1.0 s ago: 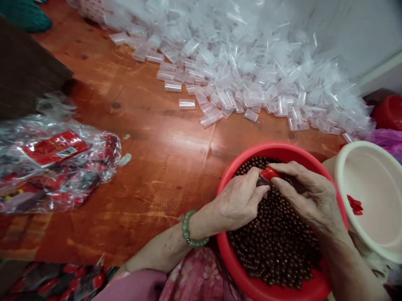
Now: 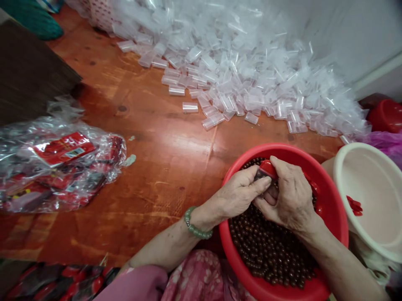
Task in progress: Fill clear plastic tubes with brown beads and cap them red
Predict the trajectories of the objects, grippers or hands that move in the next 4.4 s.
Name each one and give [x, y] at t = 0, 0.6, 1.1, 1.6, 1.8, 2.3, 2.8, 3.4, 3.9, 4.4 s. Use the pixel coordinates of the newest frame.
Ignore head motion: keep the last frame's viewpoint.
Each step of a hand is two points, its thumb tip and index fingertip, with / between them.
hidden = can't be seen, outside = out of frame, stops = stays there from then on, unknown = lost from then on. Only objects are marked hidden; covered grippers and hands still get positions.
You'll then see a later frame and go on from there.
clear tube of brown beads with red cap: [265, 174] [266, 175] [263, 178] [288, 163] [299, 155] [279, 163] [318, 169] [285, 164] [281, 166] [317, 159]
left hand: [283, 180]/[274, 186] [285, 180]/[276, 190] [265, 161]/[282, 187] [259, 154]/[274, 164] [258, 152]/[273, 162] [268, 162]/[283, 163] [263, 157]/[276, 162] [263, 157]/[276, 161] [277, 175]/[286, 166] [268, 163]/[272, 158]

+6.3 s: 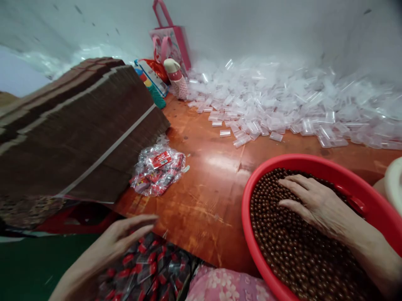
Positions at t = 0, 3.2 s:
left hand: [155, 227]/[162, 221] [262, 157]/[283, 145]
right hand: [282, 201]/[279, 183] [328, 200]/[329, 178]

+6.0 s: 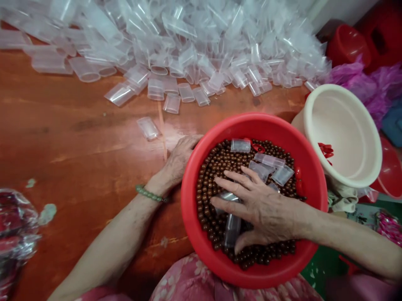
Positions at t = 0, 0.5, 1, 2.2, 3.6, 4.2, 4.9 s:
handful of clear plastic tubes: [263, 171] [259, 162] stops
clear plastic tube: hidden hidden hidden [218, 195] [244, 197] [255, 223] [225, 207]
right hand: [233, 248]/[212, 201] [264, 144]/[260, 143] [266, 149]/[266, 146] [250, 207]/[245, 205] [280, 204]/[275, 191] [263, 246]/[244, 224] [228, 214]/[220, 203]

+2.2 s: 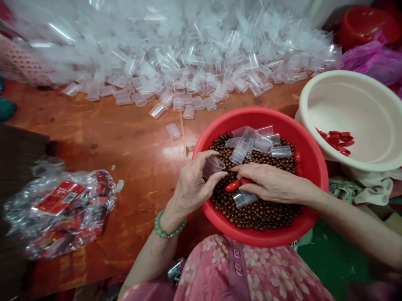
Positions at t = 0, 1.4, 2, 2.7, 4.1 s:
clear plastic tube: [214, 166] [232, 167] [237, 182] [221, 178] [239, 179]
left hand: [226, 173]/[219, 155] [238, 174]/[238, 162] [234, 189]/[240, 176] [209, 163]/[220, 146] [246, 186]/[248, 177]
right hand: [242, 180]/[240, 181] [274, 182]/[272, 173] [240, 195]/[233, 188] [227, 189]/[222, 181] [255, 184]/[242, 167]

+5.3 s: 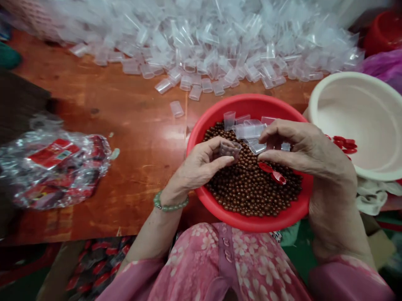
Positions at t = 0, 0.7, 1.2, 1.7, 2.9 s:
clear plastic tube: [229, 151] [232, 157] [244, 169] [230, 158] [230, 157]
red plastic cap: [265, 167] [281, 147] [250, 147] [241, 142] [232, 143]
left hand: [240, 159]/[238, 151] [240, 165]/[242, 159] [249, 180]/[251, 172] [238, 165]/[241, 150] [236, 161]/[240, 159]
right hand: [259, 161]/[262, 151] [274, 161]/[271, 131] [245, 147]/[246, 135] [248, 145]/[244, 135] [238, 149]/[230, 134]

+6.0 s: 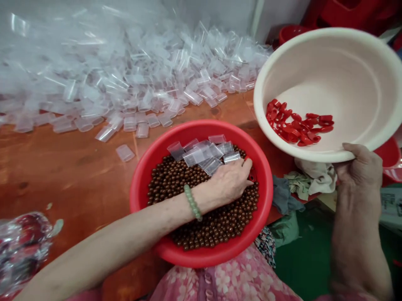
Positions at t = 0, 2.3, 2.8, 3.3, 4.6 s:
white plastic basin: [328, 94] hidden [270, 124] stops
pile of red plastic caps: [296, 126] [220, 156] stops
red plastic cap: hidden [213, 182] [203, 181] [219, 170] hidden
left hand: [248, 183]/[249, 171] [220, 190]/[220, 194] [202, 186]/[204, 191] [166, 158]/[179, 158] [211, 226]/[220, 201]

